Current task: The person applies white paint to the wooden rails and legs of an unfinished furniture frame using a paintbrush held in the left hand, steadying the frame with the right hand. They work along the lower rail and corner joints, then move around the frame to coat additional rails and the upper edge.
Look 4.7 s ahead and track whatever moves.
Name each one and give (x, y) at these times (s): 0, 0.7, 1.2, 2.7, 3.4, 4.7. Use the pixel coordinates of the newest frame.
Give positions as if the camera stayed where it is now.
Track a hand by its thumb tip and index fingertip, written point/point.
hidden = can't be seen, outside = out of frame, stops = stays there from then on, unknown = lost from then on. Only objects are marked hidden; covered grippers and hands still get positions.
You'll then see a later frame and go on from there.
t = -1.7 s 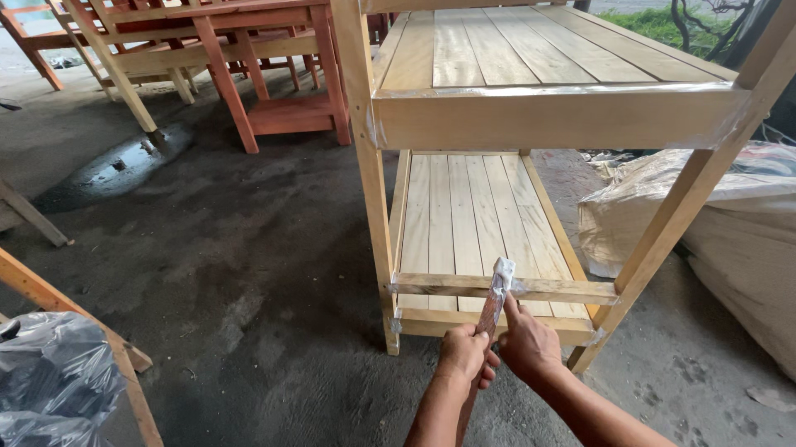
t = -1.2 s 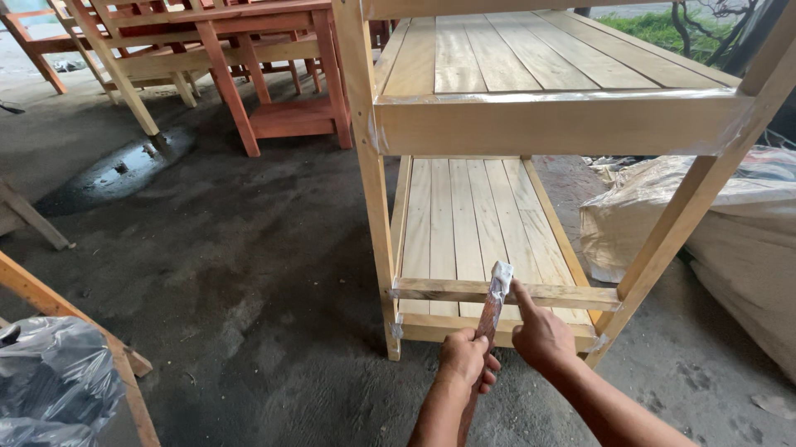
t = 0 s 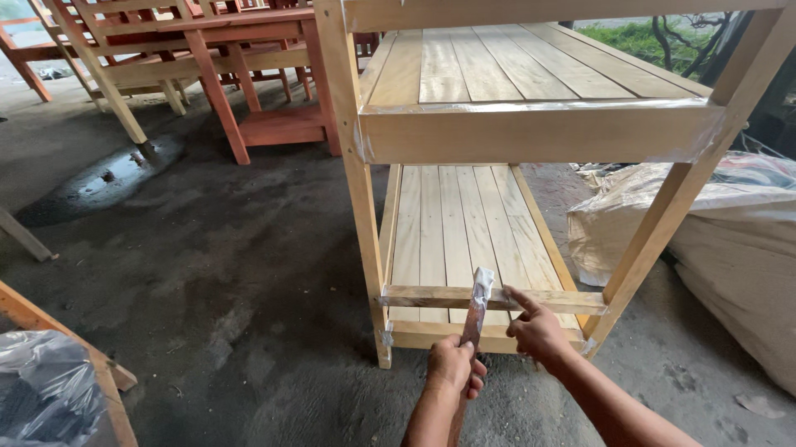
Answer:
right hand: (513, 328)/(510, 289) (518, 311)/(502, 287) (519, 292)/(510, 287) (537, 320)/(510, 286) (537, 323)/(512, 291) (535, 347)/(535, 302)

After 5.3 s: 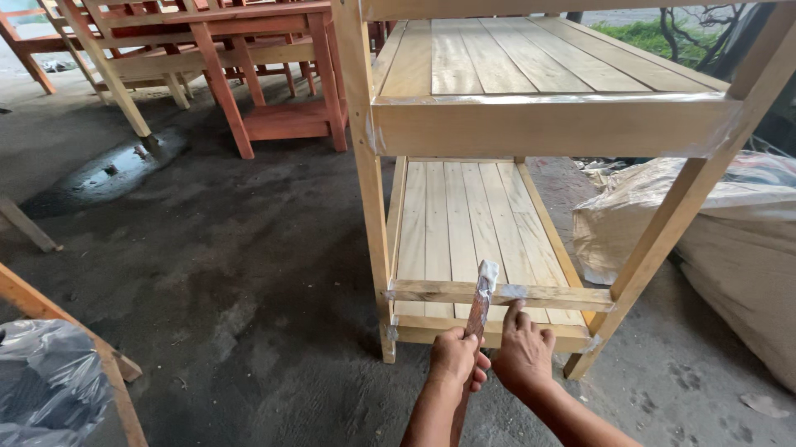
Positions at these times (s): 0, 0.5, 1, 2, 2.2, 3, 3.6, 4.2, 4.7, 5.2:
flat applicator stick with white-coated tip: (479, 309) (479, 307) (481, 307) (469, 305) (448, 297) (426, 293) (430, 296) stops
left hand: (472, 335)/(482, 345) (471, 334)/(482, 343) (473, 333)/(483, 343) (463, 331)/(471, 337) (445, 321)/(451, 327) (424, 319)/(431, 319) (427, 320)/(434, 322) (427, 323)/(436, 325) stops
right hand: (496, 344)/(523, 299) (530, 350)/(512, 298) (525, 344)/(531, 286) (510, 311)/(488, 273) (484, 320)/(471, 280) (457, 323)/(441, 282) (470, 327)/(444, 283) (467, 315)/(442, 287) (469, 342)/(447, 289) (476, 344)/(456, 289)

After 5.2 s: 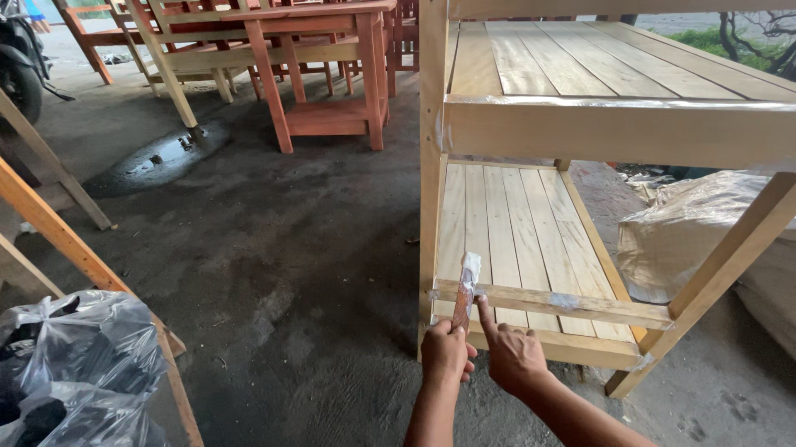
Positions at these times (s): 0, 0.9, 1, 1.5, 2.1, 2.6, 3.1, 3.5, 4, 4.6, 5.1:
right hand: (504, 352)/(487, 295) (507, 339)/(494, 290) (504, 338)/(491, 289) (504, 333)/(484, 281) (488, 334)/(470, 288) (486, 342)/(462, 312) (474, 337)/(468, 327) (473, 339)/(460, 323) (500, 345)/(493, 286) (510, 341)/(492, 289) (508, 323)/(491, 293)

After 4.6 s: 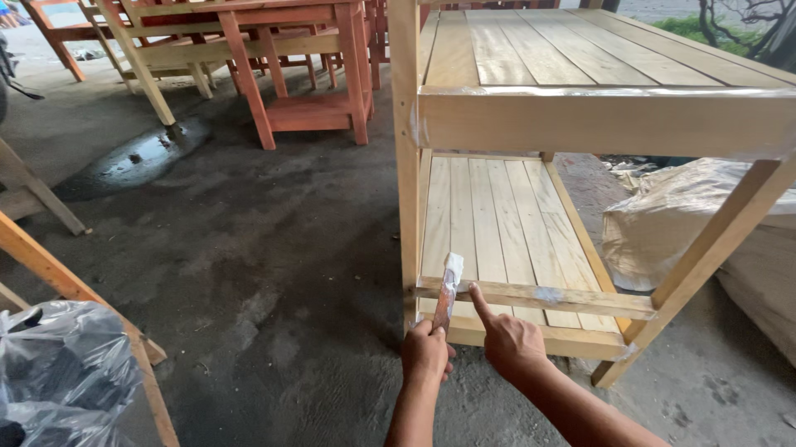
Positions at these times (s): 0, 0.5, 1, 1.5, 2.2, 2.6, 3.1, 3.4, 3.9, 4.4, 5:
right hand: (499, 334)/(480, 282) (497, 316)/(479, 287) (495, 306)/(476, 284) (503, 307)/(481, 281) (492, 300)/(474, 274) (487, 304)/(466, 279) (490, 303)/(471, 273) (491, 310)/(471, 285) (495, 310)/(474, 277) (498, 325)/(475, 283) (484, 320)/(454, 276)

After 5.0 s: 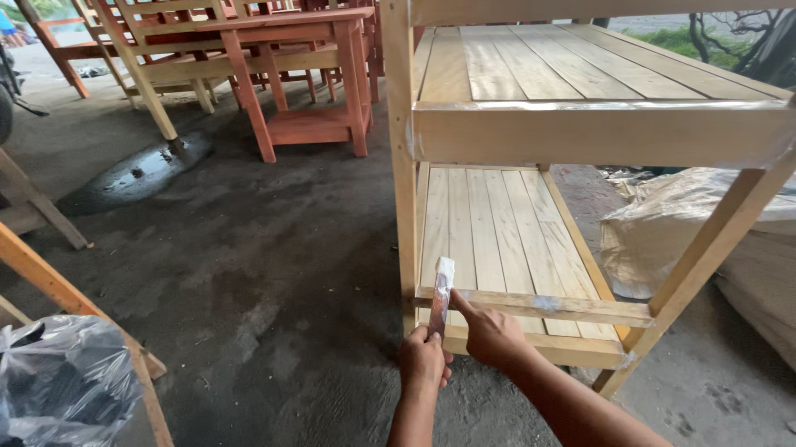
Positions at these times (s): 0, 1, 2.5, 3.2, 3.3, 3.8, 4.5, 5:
flat applicator stick with white-coated tip: (439, 305) (471, 307) (484, 310) (476, 313) (479, 312) (488, 313) stops
left hand: (434, 334)/(444, 336) (466, 334)/(474, 342) (477, 336)/(484, 341) (471, 338)/(478, 346) (472, 339)/(480, 345) (478, 340)/(487, 345) (480, 340)/(486, 343) (485, 340)/(491, 343)
right hand: (485, 330)/(455, 286) (562, 346)/(544, 297) (563, 346)/(544, 296) (584, 367)/(574, 305) (600, 372)/(595, 310) (612, 357)/(627, 304) (550, 345)/(550, 297) (557, 366)/(560, 303)

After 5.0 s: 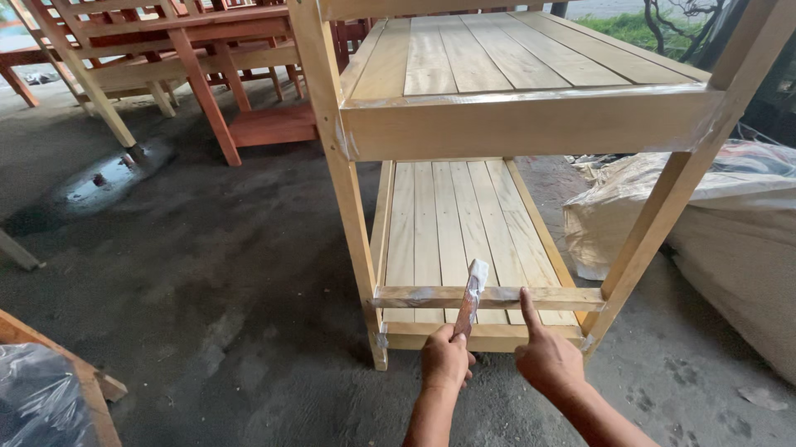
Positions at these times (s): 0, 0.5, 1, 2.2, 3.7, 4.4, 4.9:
flat applicator stick with white-coated tip: (468, 307) (462, 304) (449, 301) (416, 313) stops
left hand: (461, 332)/(467, 334) (455, 331)/(461, 335) (442, 328)/(449, 334) (406, 344)/(415, 351) stops
right hand: (531, 351)/(531, 290) (524, 350)/(524, 291) (478, 361)/(460, 308) (445, 359)/(420, 345) (456, 362)/(422, 329) (451, 360)/(421, 335) (450, 362)/(422, 346)

